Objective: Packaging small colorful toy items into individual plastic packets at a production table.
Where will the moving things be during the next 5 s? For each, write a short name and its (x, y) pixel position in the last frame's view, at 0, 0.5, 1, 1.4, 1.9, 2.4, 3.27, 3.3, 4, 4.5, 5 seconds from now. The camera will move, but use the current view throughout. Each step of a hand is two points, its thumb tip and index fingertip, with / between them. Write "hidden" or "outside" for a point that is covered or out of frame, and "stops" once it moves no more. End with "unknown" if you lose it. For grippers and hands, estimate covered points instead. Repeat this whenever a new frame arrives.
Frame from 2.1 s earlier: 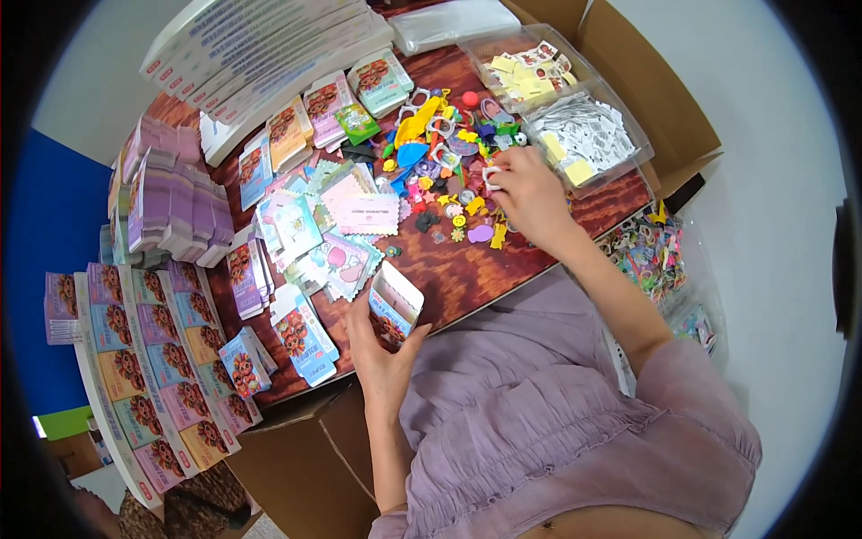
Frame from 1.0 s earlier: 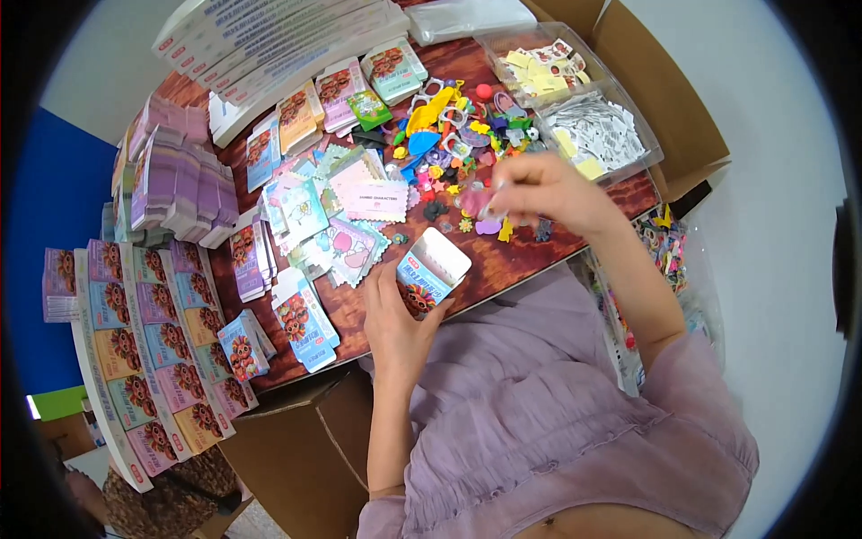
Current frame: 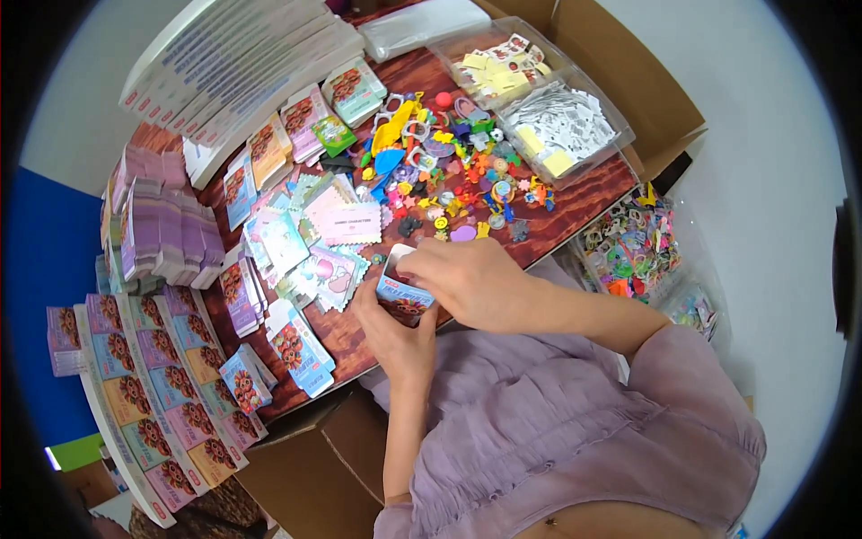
blue cartoon carton: (405, 287) (433, 284) (438, 278) (428, 284) (425, 288) (423, 290) (420, 292) (420, 292) (422, 288) (423, 290) (417, 294)
white ring and pink toy: (420, 269) (432, 268) (439, 263) (426, 271) (422, 275) (420, 275) (417, 277) (418, 277) (421, 274) (421, 275) (417, 279)
yellow-backed sticker with white packet: hidden hidden hidden hidden hidden (541, 135) (583, 105) (583, 105) (573, 117) (568, 120) (563, 124)
left hand: (427, 305)/(374, 281) (450, 308)/(405, 273) (457, 306)/(412, 262) (455, 309)/(406, 272) (448, 312)/(400, 274) stops
right hand: (419, 288)/(409, 272) (560, 148)/(561, 147) (571, 123)/(578, 118) (584, 103)/(586, 105) (537, 134)/(545, 132) (537, 135)/(547, 140) (577, 111)/(574, 108) (578, 110)/(574, 107) (576, 122)/(574, 120) (550, 121)/(570, 127) (566, 127)/(574, 132)

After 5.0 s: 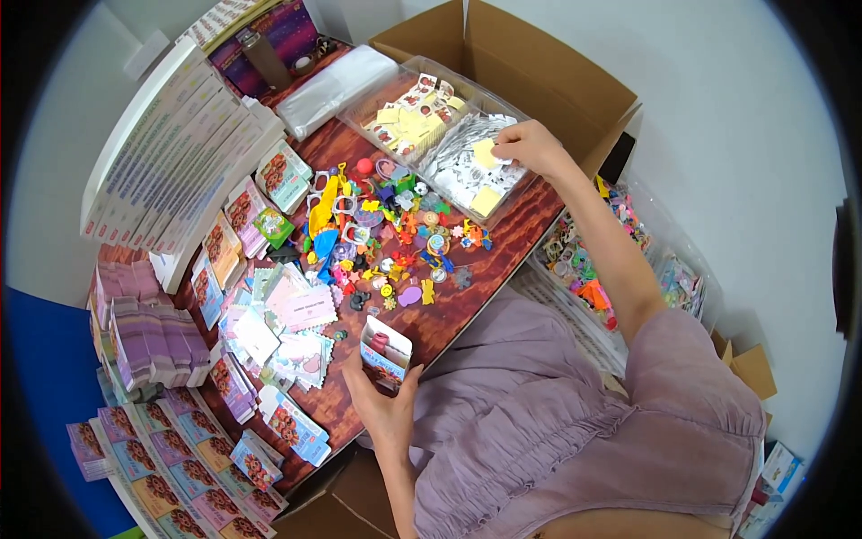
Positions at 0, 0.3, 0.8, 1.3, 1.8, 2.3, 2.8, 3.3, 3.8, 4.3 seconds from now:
blue cartoon carton: (384, 356) (385, 353) (389, 353) (386, 356) (366, 360) (373, 355) (405, 363) (408, 379) stops
yellow-backed sticker with white packet: (490, 151) (482, 138) (494, 126) (383, 338) (353, 351) hidden hidden hidden hidden hidden
left hand: (417, 370)/(366, 347) (416, 369)/(365, 346) (419, 367)/(367, 346) (410, 363)/(354, 352) (399, 356)/(339, 358) (403, 363)/(347, 354) (398, 377)/(372, 352) (396, 386)/(364, 361) (396, 390)/(360, 364) (397, 391)/(375, 363)
right hand: (494, 154)/(504, 155) (498, 149)/(497, 142) (503, 127)/(502, 127) (388, 331)/(386, 321) (374, 346)/(353, 337) (388, 335)/(370, 308) (408, 332)/(390, 329) (395, 350)/(394, 348) (397, 358)/(395, 353) (420, 360)/(400, 354)

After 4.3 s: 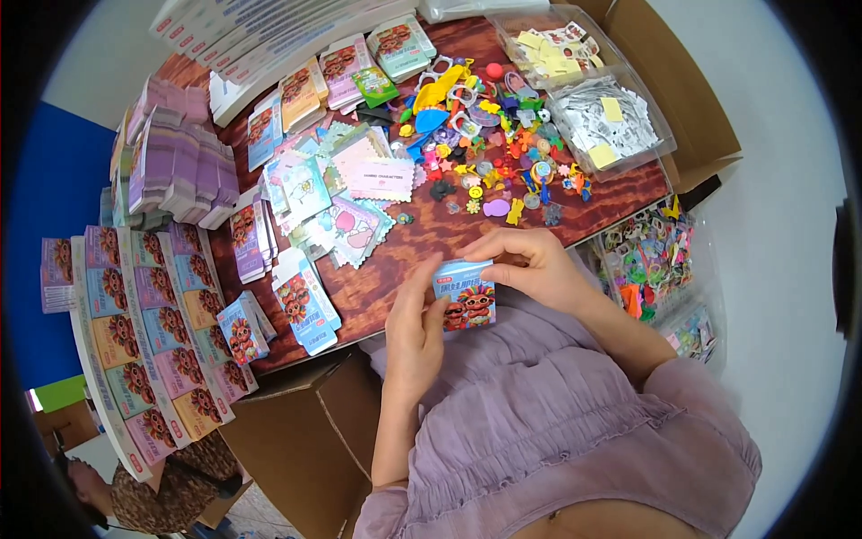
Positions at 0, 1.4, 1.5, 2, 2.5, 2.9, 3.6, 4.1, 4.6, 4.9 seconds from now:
blue cartoon carton: (465, 296) (226, 322) (224, 325) (224, 333) stops
blue cartoon carton: (304, 302) (304, 302) (305, 305) (342, 355) (441, 301) (462, 280) (470, 301) (468, 306) (383, 285) (367, 274)
left hand: (441, 301)/(434, 261) (257, 327)/(210, 317) (258, 331)/(211, 322) (382, 378)/(351, 314) (438, 313)/(448, 280) (443, 299)/(412, 260) (451, 310)/(424, 266) (449, 311)/(428, 266) (430, 295)/(351, 250) (406, 299)/(341, 272)
right hand: (486, 276)/(468, 261) (317, 315)/(294, 294) (316, 307)/(290, 281) (351, 346)/(345, 330) (449, 268)/(426, 262) (466, 246)/(457, 237) (466, 271)/(466, 260) (480, 277)/(466, 264) (418, 251)/(412, 247) (396, 201)/(383, 170)

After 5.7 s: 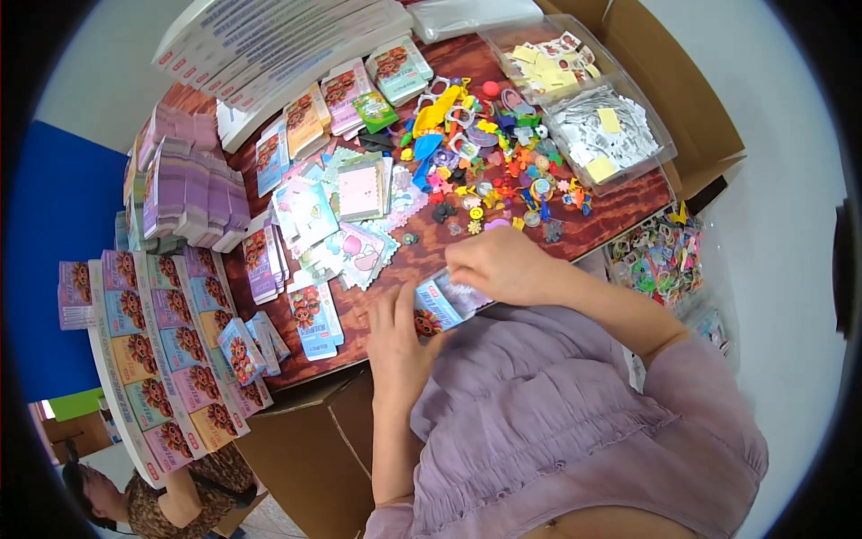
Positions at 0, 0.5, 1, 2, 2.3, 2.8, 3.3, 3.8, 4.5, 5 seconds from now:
blue cartoon carton: (434, 306) (419, 301) (423, 294) (420, 288) (421, 284) (434, 284) (432, 282) (428, 286) (440, 273) (433, 273)
white ring and bright pink toy: hidden hidden (458, 148) (471, 171) (472, 187) (413, 245) (433, 248) hidden hidden hidden
yellow-backed sticker: (609, 120) (609, 120) (609, 120) (609, 120) (609, 120) (609, 120) (609, 120) (609, 120) (604, 124) (623, 134)
left hand: (444, 333)/(409, 283) (438, 323)/(392, 286) (441, 321)/(395, 283) (438, 317)/(392, 277) (441, 313)/(393, 274) (462, 304)/(413, 270) (456, 299)/(402, 269) (449, 303)/(407, 268) (464, 294)/(420, 254) (458, 295)/(412, 255)
right hand: (454, 276)/(462, 268) (471, 225)/(468, 219) (465, 154)/(464, 142) (477, 175)/(478, 171) (463, 190)/(462, 188) (426, 240)/(421, 237) (442, 255)/(446, 247) (451, 284)/(457, 275) (602, 124)/(614, 127) (617, 125)/(619, 128)

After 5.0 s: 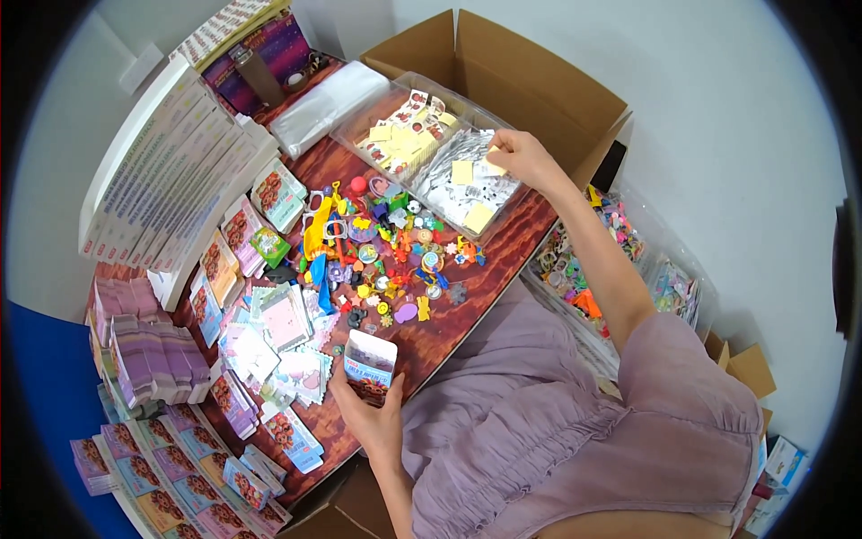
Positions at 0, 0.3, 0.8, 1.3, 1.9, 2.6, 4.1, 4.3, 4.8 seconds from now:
blue cartoon carton: (369, 368) (369, 369) (369, 367) (367, 370) (366, 378) (374, 387) (386, 392) (389, 388) (405, 394)
yellow-backed sticker: (496, 163) (506, 171) (493, 175) (499, 166) (519, 169) hidden hidden hidden hidden
left hand: (399, 378)/(345, 360) (399, 380)/(345, 361) (396, 380)/(344, 361) (396, 382)/(344, 362) (397, 388)/(342, 367) (405, 382)/(351, 372) (398, 402)/(337, 371) (398, 403)/(346, 378) (399, 398)/(365, 380)
right hand: (487, 158)/(491, 159) (492, 170)/(498, 169) (486, 179)/(488, 168) (489, 177)/(496, 171) (504, 154)/(508, 154) (357, 369)/(350, 361) (385, 360)/(374, 349) (390, 359)/(384, 351) (396, 370)/(386, 367)

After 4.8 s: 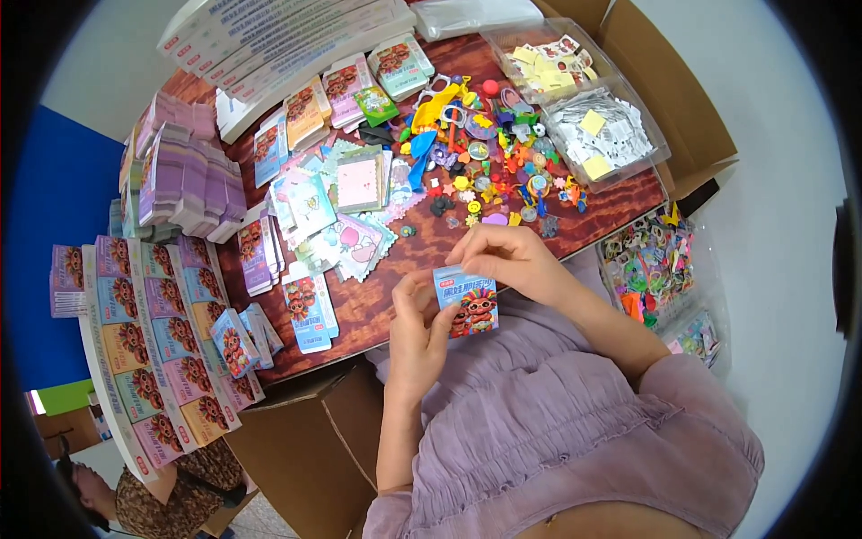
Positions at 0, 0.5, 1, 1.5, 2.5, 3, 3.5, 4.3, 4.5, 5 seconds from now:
blue cartoon carton: (467, 300) (472, 305) (469, 301) (304, 322) (221, 343) stops
blue cartoon carton: (308, 309) (308, 309) (308, 309) (310, 315) (313, 329) (397, 316) (422, 321) (455, 283) (449, 281) (438, 286)
left hand: (452, 305)/(427, 272) (458, 310)/(432, 270) (454, 307)/(436, 266) (289, 327)/(276, 301) (326, 339)/(296, 329) (416, 335)/(399, 315) (440, 337)/(429, 298) (434, 299)/(409, 261) (426, 292)/(408, 255) (422, 297)/(388, 253)
right hand: (469, 271)/(459, 264) (467, 274)/(464, 271) (479, 285)/(465, 272) (461, 283)/(437, 272) (404, 323)/(380, 317) (411, 311)/(407, 302) (432, 301)/(410, 278) (450, 253)/(451, 243) (446, 240)/(439, 237) (428, 251)/(426, 246)

